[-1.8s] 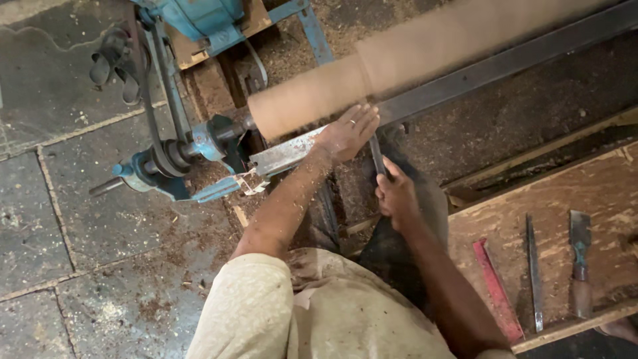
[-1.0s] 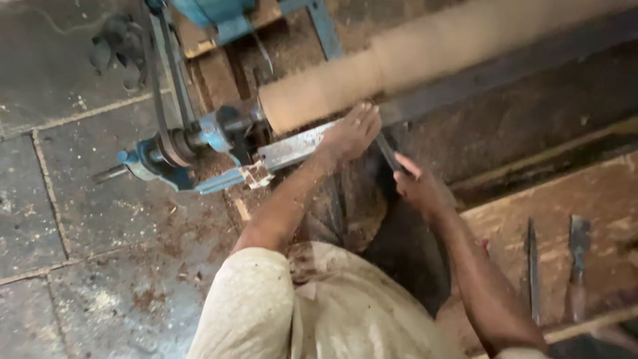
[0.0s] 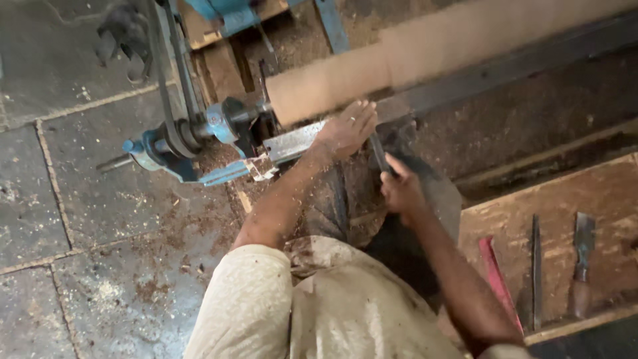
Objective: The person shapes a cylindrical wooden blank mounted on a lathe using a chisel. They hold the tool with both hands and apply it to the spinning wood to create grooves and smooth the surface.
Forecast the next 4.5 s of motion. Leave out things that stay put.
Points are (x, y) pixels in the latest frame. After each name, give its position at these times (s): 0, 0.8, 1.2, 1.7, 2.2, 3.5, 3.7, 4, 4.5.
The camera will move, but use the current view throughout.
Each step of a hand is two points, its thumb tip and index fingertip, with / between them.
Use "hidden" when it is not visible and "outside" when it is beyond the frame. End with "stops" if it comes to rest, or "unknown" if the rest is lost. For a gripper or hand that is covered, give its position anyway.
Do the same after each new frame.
left hand: (363, 135)/(374, 115) (361, 133)/(379, 112) (366, 137)/(376, 115) (367, 135)/(374, 114) (365, 132)/(383, 111) (376, 133)/(388, 111) (376, 132)/(390, 110) (374, 130)/(390, 108) (354, 144)/(365, 121)
right hand: (380, 174)/(381, 154) (373, 176)/(378, 159) (387, 179)/(388, 159) (400, 174)/(397, 154) (379, 176)/(383, 160) (393, 177)/(392, 159) (386, 175)/(388, 158) (380, 172)/(386, 155) (382, 186)/(381, 167)

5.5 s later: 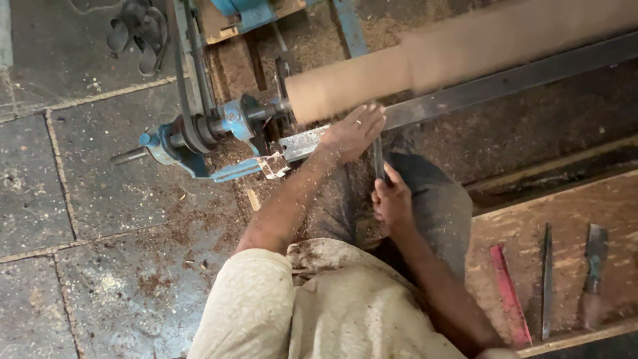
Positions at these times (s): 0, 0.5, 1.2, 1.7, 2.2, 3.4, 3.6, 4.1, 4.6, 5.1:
left hand: (366, 140)/(382, 119) (368, 142)/(375, 120) (370, 136)/(389, 115) (355, 148)/(365, 127) (355, 144)/(368, 123) (358, 145)/(369, 123) (360, 145)/(375, 122) (357, 149)/(373, 127) (362, 148)/(367, 126) (364, 144)/(377, 122)
right hand: (377, 183)/(382, 167) (400, 181)/(397, 161) (376, 179)/(383, 163) (376, 190)/(375, 171) (373, 189)/(375, 171) (379, 188)/(380, 170) (374, 190)/(377, 173) (372, 190)/(376, 172) (395, 188)/(392, 166) (384, 186)/(386, 167)

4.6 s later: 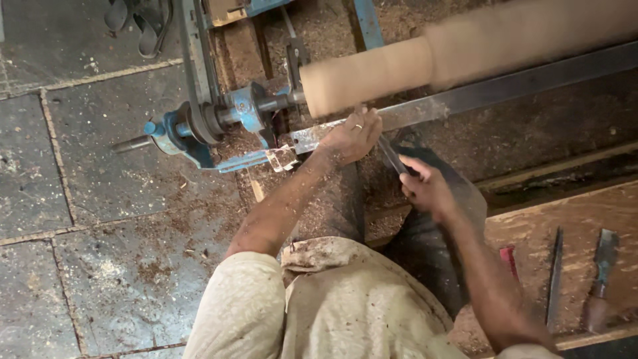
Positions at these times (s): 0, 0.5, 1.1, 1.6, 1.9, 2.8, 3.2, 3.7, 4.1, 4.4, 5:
long dark steel turning chisel: (392, 158) (389, 157) (377, 158) (388, 155) (396, 151) (380, 153) (360, 159) (364, 159) (353, 158) stops
left hand: (369, 138)/(376, 116) (372, 135)/(386, 113) (365, 137)/(379, 112) (369, 134)/(373, 112) (370, 131)/(371, 111) (375, 126)/(391, 105) (345, 136)/(357, 115) (343, 136)/(354, 114) (343, 133)/(359, 112) (335, 136)/(347, 115) (333, 142)/(342, 119)
right hand: (402, 179)/(400, 158) (391, 177)/(393, 159) (376, 180)/(381, 161) (397, 178)/(393, 158) (409, 170)/(402, 151) (374, 168)/(381, 153) (360, 183)/(364, 165) (369, 180)/(364, 166) (350, 178)/(357, 161) (345, 180)/(351, 163) (357, 184)/(358, 166)

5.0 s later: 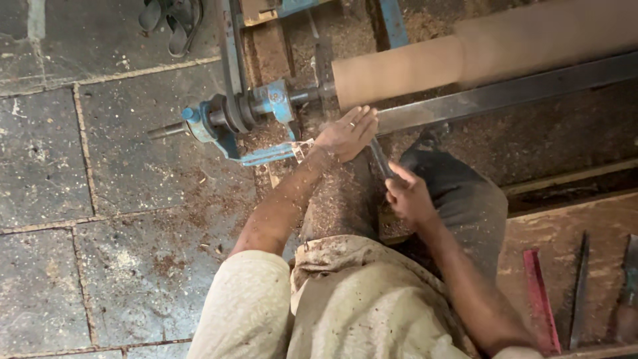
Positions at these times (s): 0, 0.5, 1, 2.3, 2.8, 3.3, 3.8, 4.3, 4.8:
long dark steel turning chisel: (380, 160) (370, 162) (382, 158) (382, 161) (381, 161) (390, 154) (368, 159) stops
left hand: (364, 140)/(374, 117) (361, 138)/(377, 117) (366, 138)/(374, 117) (374, 134)/(391, 114) (368, 137)/(388, 117) (366, 139)/(377, 118) (364, 135)/(380, 117) (350, 138)/(360, 119) (351, 136)/(360, 118)
right hand: (387, 182)/(387, 164) (365, 183)/(373, 167) (387, 180)/(387, 162) (377, 179)/(383, 164) (378, 179)/(384, 163) (398, 175)/(395, 157) (364, 181)/(373, 164) stops

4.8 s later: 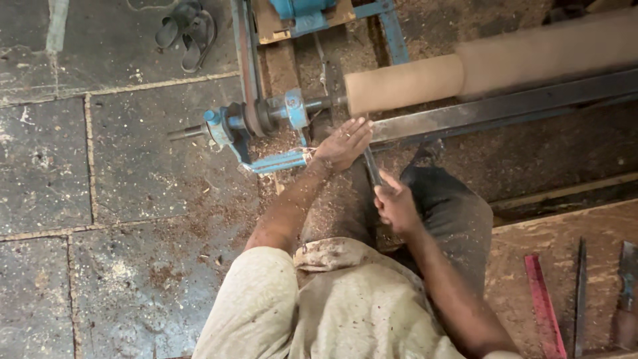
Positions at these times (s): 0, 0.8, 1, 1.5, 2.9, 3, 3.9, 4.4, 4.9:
long dark steel turning chisel: (373, 170) (374, 170) (378, 165) (369, 171) (378, 169) (380, 169) (378, 169) (375, 165) (394, 167)
left hand: (359, 148)/(368, 131) (359, 149)/(369, 131) (359, 148)/(369, 129) (358, 150)/(370, 131) (364, 146)/(372, 128) (363, 147)/(372, 128) (364, 148)/(376, 128) (368, 142)/(387, 124) (378, 149)/(393, 129)
right hand: (377, 190)/(378, 174) (377, 190)/(379, 173) (385, 185)/(383, 168) (368, 191)/(373, 175) (383, 190)/(381, 171) (386, 189)/(384, 170) (379, 191)/(381, 174) (369, 186)/(378, 171) (392, 189)/(395, 171)

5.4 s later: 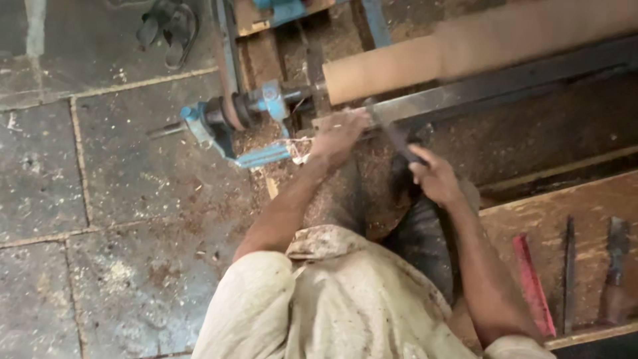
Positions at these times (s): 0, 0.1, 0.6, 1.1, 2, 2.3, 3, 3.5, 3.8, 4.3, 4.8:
long dark steel turning chisel: (396, 141) (422, 127) (367, 148) (373, 150) (374, 144) (363, 154) stops
left hand: (352, 122)/(351, 113) (319, 135)/(324, 127) (318, 152)/(323, 133) (360, 132)/(368, 116) (354, 127)/(362, 108) (353, 132)/(365, 113) (353, 130)/(362, 112) (352, 129)/(359, 110) (350, 129)/(358, 110) (353, 133)/(363, 114) (354, 127)/(363, 111)
right hand: (408, 164)/(408, 143) (425, 162)/(430, 143) (367, 180)/(368, 163) (375, 172)/(377, 155) (380, 164)/(380, 148) (360, 173)/(368, 157) (370, 171)/(372, 152) (372, 167)/(373, 148) (374, 164)/(374, 146) (361, 173)/(369, 157) (368, 170)/(372, 152)

